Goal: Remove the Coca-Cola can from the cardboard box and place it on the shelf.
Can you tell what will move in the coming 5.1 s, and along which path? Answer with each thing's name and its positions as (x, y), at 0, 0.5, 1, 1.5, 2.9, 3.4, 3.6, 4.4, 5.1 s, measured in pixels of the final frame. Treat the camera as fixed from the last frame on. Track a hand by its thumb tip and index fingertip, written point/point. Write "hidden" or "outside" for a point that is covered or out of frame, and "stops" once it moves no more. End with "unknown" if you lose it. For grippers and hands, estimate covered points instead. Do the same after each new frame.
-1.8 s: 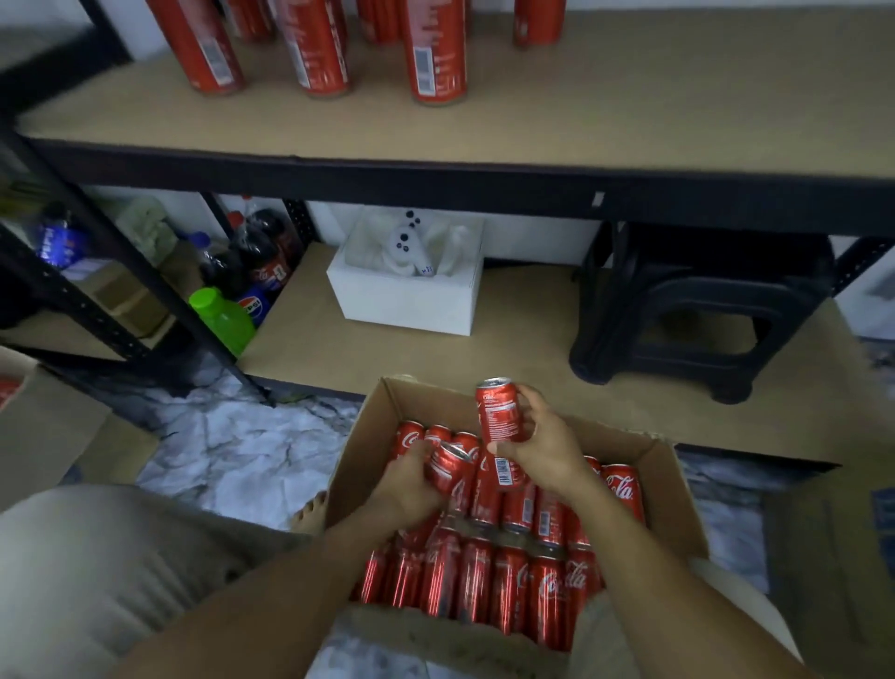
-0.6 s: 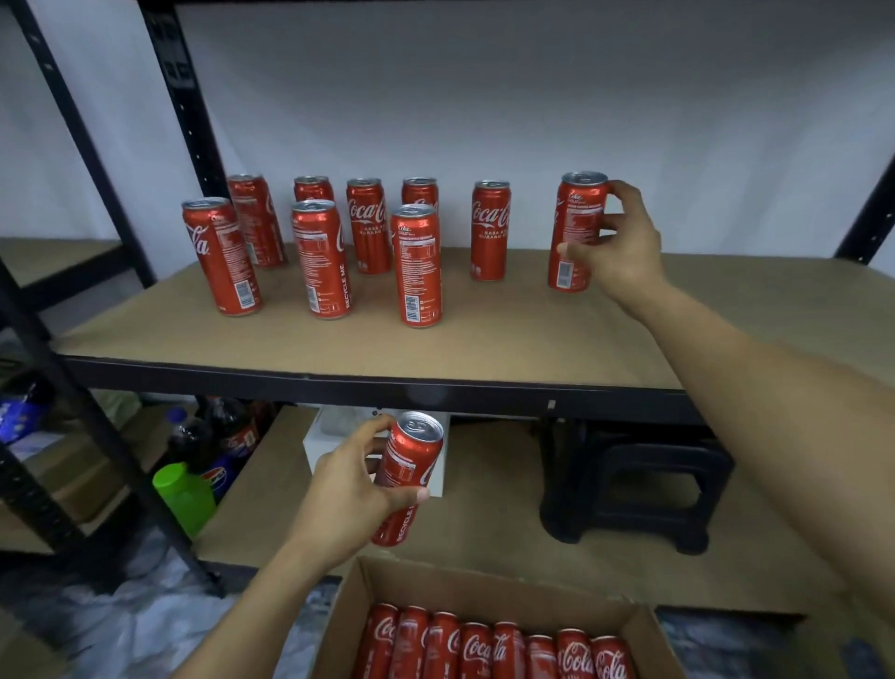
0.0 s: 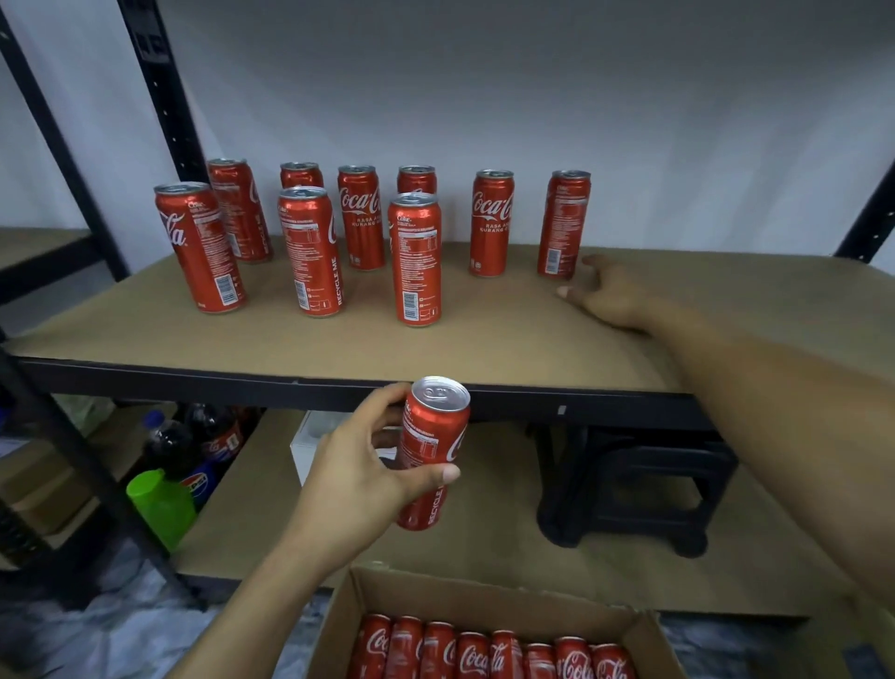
red Coca-Cola can: (429, 452) (539, 285) (502, 241) stops
red Coca-Cola can: hidden hidden hidden hidden outside outside outside outside (544, 638)
red Coca-Cola can: hidden hidden hidden hidden (373, 660) (373, 660) (371, 661) (366, 673) (439, 623)
left hand: (459, 474)/(427, 390) (593, 297)/(535, 216) (545, 242)/(494, 199) (514, 357)/(489, 329) outside/(354, 661) outside/(389, 662) outside/(386, 674) outside (447, 671)/(448, 630)
right hand: (554, 289)/(585, 260) (629, 326)/(634, 308) (631, 325)/(634, 307) (628, 332)/(630, 311) outside/(606, 648) outside/(611, 656) outside/(617, 651) outside/(558, 644) (532, 664)/(542, 566)

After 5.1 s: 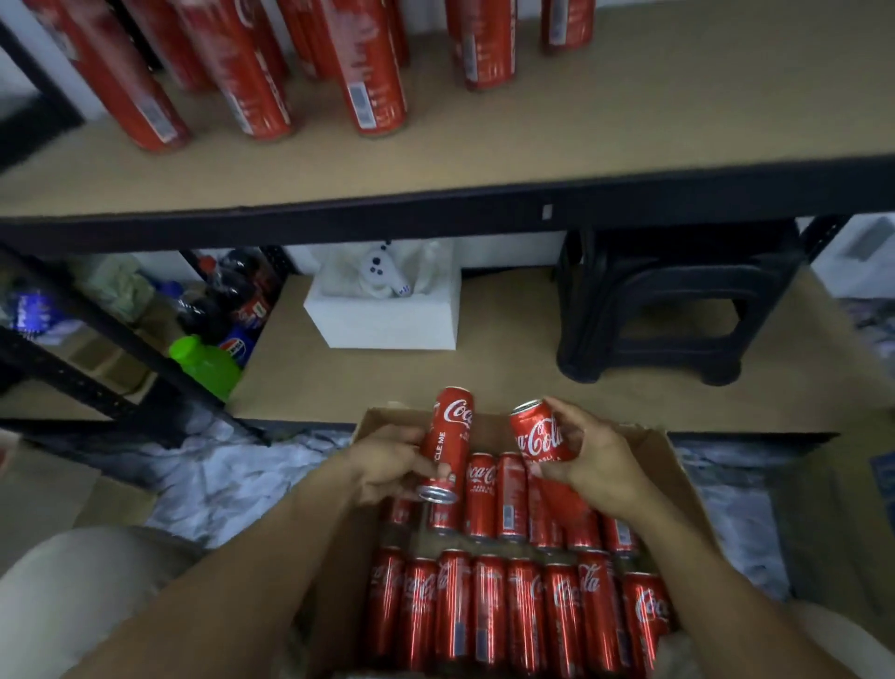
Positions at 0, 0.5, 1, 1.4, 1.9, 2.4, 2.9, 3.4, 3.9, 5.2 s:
red Coca-Cola can: (547, 455) (585, 312) outside outside outside stops
red Coca-Cola can: (446, 445) (464, 323) (444, 321) (421, 309) (478, 207) outside outside outside stops
red Coca-Cola can: hidden (545, 495) (545, 495) (545, 495) (545, 495) (545, 495) (545, 495) (545, 495) (545, 495) (516, 489)
left hand: (449, 479)/(453, 450) (484, 385)/(449, 284) (471, 378)/(415, 261) (451, 364)/(388, 250) (512, 281)/(451, 123) (662, 35)/outside (669, 51)/outside (554, 248)/(543, 162) (436, 473)/(425, 448) (387, 480)/(388, 425)
right hand: (530, 474)/(546, 395) (566, 332)/(624, 197) outside outside (710, 70)/(763, 26) (766, 80)/(796, 63) (766, 80)/(787, 65) (708, 183)/(717, 142) (547, 481)/(560, 444) (508, 518)/(519, 487)

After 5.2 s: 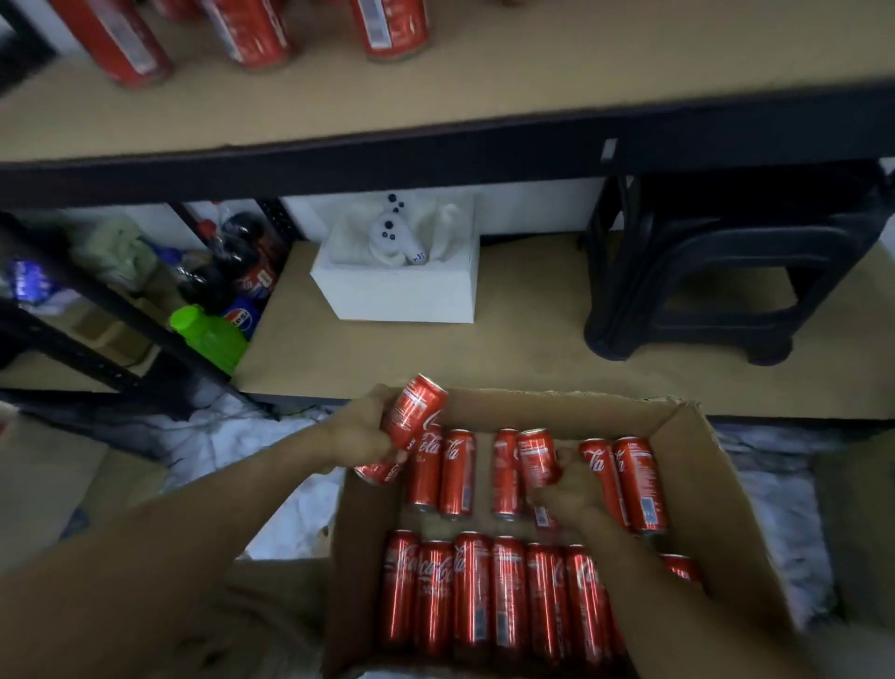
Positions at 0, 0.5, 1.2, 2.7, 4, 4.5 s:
red Coca-Cola can: (540, 473) (502, 368) outside outside stops
red Coca-Cola can: (401, 427) (319, 337) (288, 278) outside outside outside
red Coca-Cola can: (249, 31) (249, 31) (249, 31) outside outside outside
left hand: (403, 463)/(403, 403) (344, 381)/(313, 293) (312, 322)/(267, 227) outside outside (292, 134)/(302, 121)
right hand: (530, 503)/(542, 470) (484, 416)/(509, 323) outside (482, 4)/outside (482, 9)/outside (528, 93)/(556, 65)

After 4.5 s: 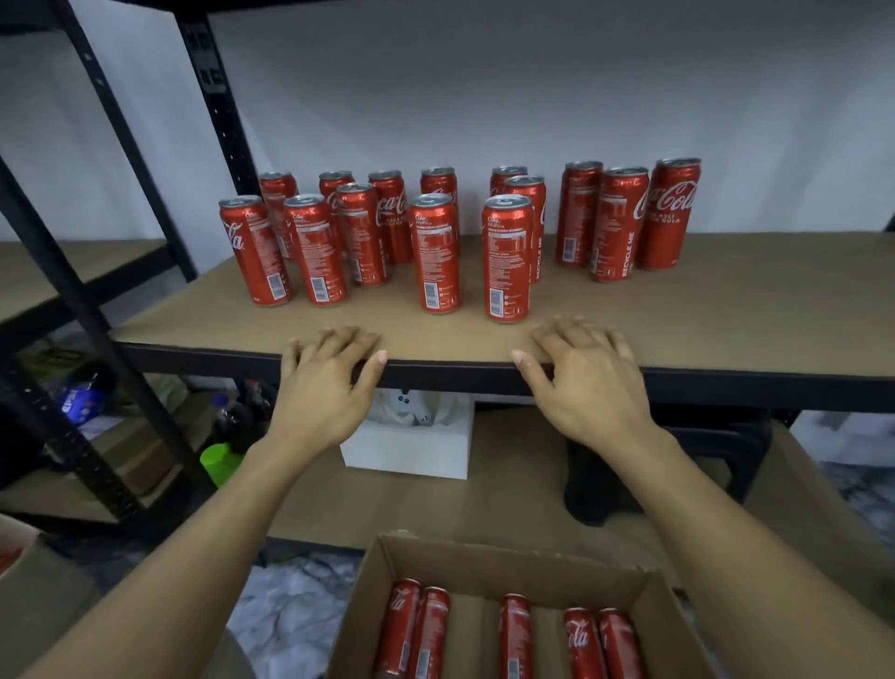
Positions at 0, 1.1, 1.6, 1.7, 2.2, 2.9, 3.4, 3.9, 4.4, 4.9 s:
red Coca-Cola can: (583, 645) (575, 644) (573, 638) (582, 621) (669, 497) (769, 275) (766, 242) (778, 239) (770, 239) (732, 203)
red Coca-Cola can: (431, 633) (442, 625) (464, 629) (468, 629) (527, 547) (524, 501) (537, 470) (655, 259) (628, 250) (624, 269)
left hand: (380, 356)/(379, 340) (447, 635)/(428, 623) unknown
right hand: (520, 352)/(536, 330) (556, 653)/(597, 629) (556, 670)/(587, 614) (567, 654)/(594, 597) (629, 531)/(677, 446) (720, 297)/(800, 228) (722, 298)/(792, 257) (740, 290)/(777, 256) (726, 285)/(770, 248) (699, 245)/(737, 224)

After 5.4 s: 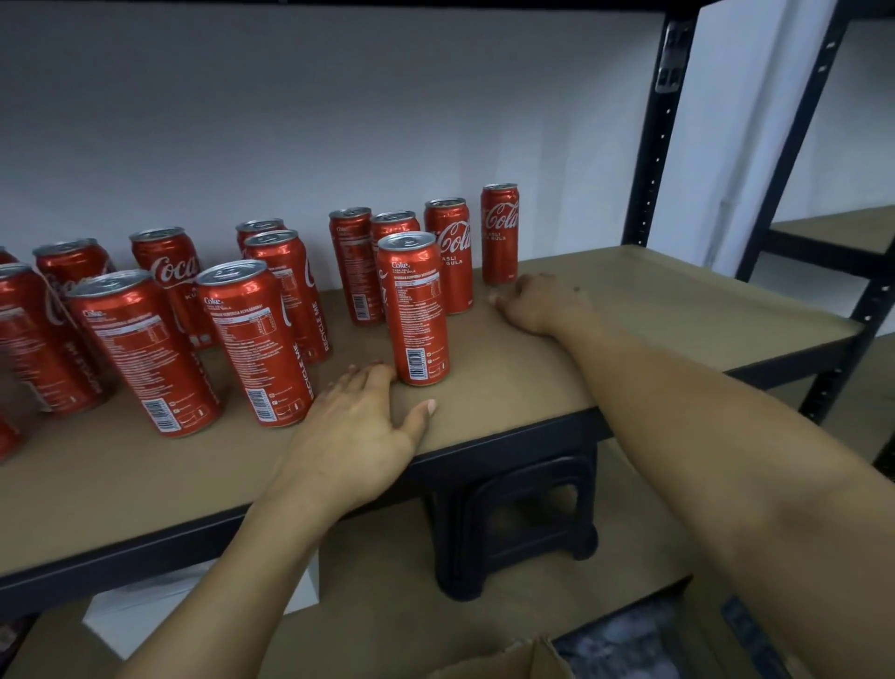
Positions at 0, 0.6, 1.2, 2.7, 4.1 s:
red Coca-Cola can: hidden hidden hidden outside (568, 240)
red Coca-Cola can: hidden hidden hidden outside (492, 607)
left hand: (434, 398)/(400, 366) (430, 460)/(394, 400) outside outside (562, 617)/(511, 542)
right hand: (490, 295)/(515, 286) (545, 534)/(542, 443) outside outside (573, 223)/(581, 188)

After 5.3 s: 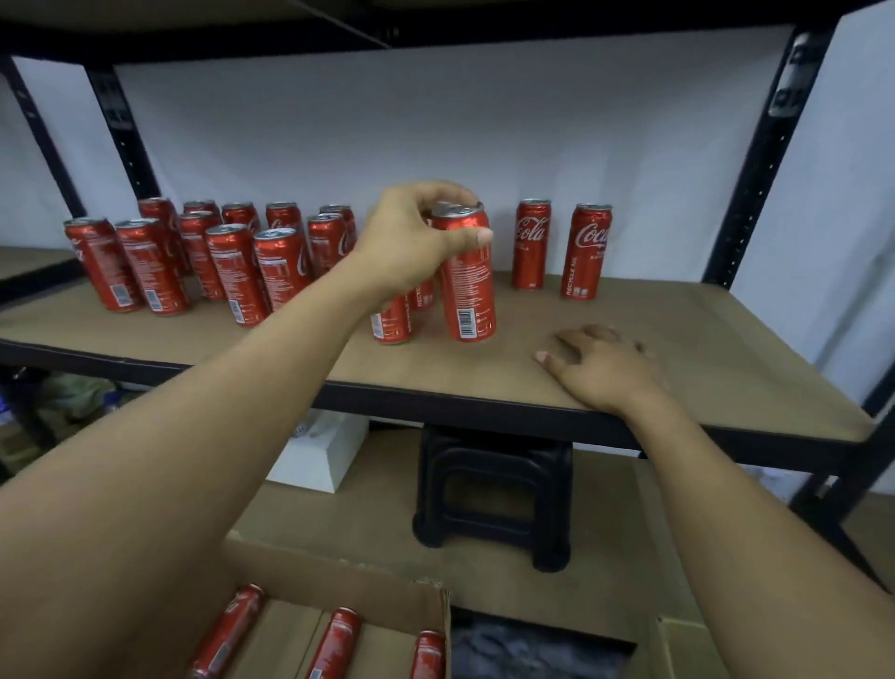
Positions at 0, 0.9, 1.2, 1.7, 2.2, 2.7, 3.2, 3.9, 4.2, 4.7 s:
red Coca-Cola can: (466, 273) (507, 263) stops
red Coca-Cola can: outside outside outside outside outside outside (370, 586) (586, 299) (640, 271) (650, 253)
red Coca-Cola can: outside outside outside outside outside outside (243, 664) (298, 492) (324, 454) (383, 433)
left hand: (488, 234)/(477, 202) (514, 331)/(494, 299) (457, 378)/(456, 346) (286, 626)/(301, 593) outside outside (252, 669)/(251, 620) (316, 493)/(307, 441) (343, 454)/(335, 400) (392, 435)/(385, 384)
right hand: (541, 349)/(559, 330) (539, 349)/(557, 332) (534, 358)/(555, 339) (356, 609)/(378, 558) outside outside/(370, 643) (365, 598)/(397, 516) (572, 296)/(625, 217) (621, 271)/(678, 214) (634, 258)/(683, 217)

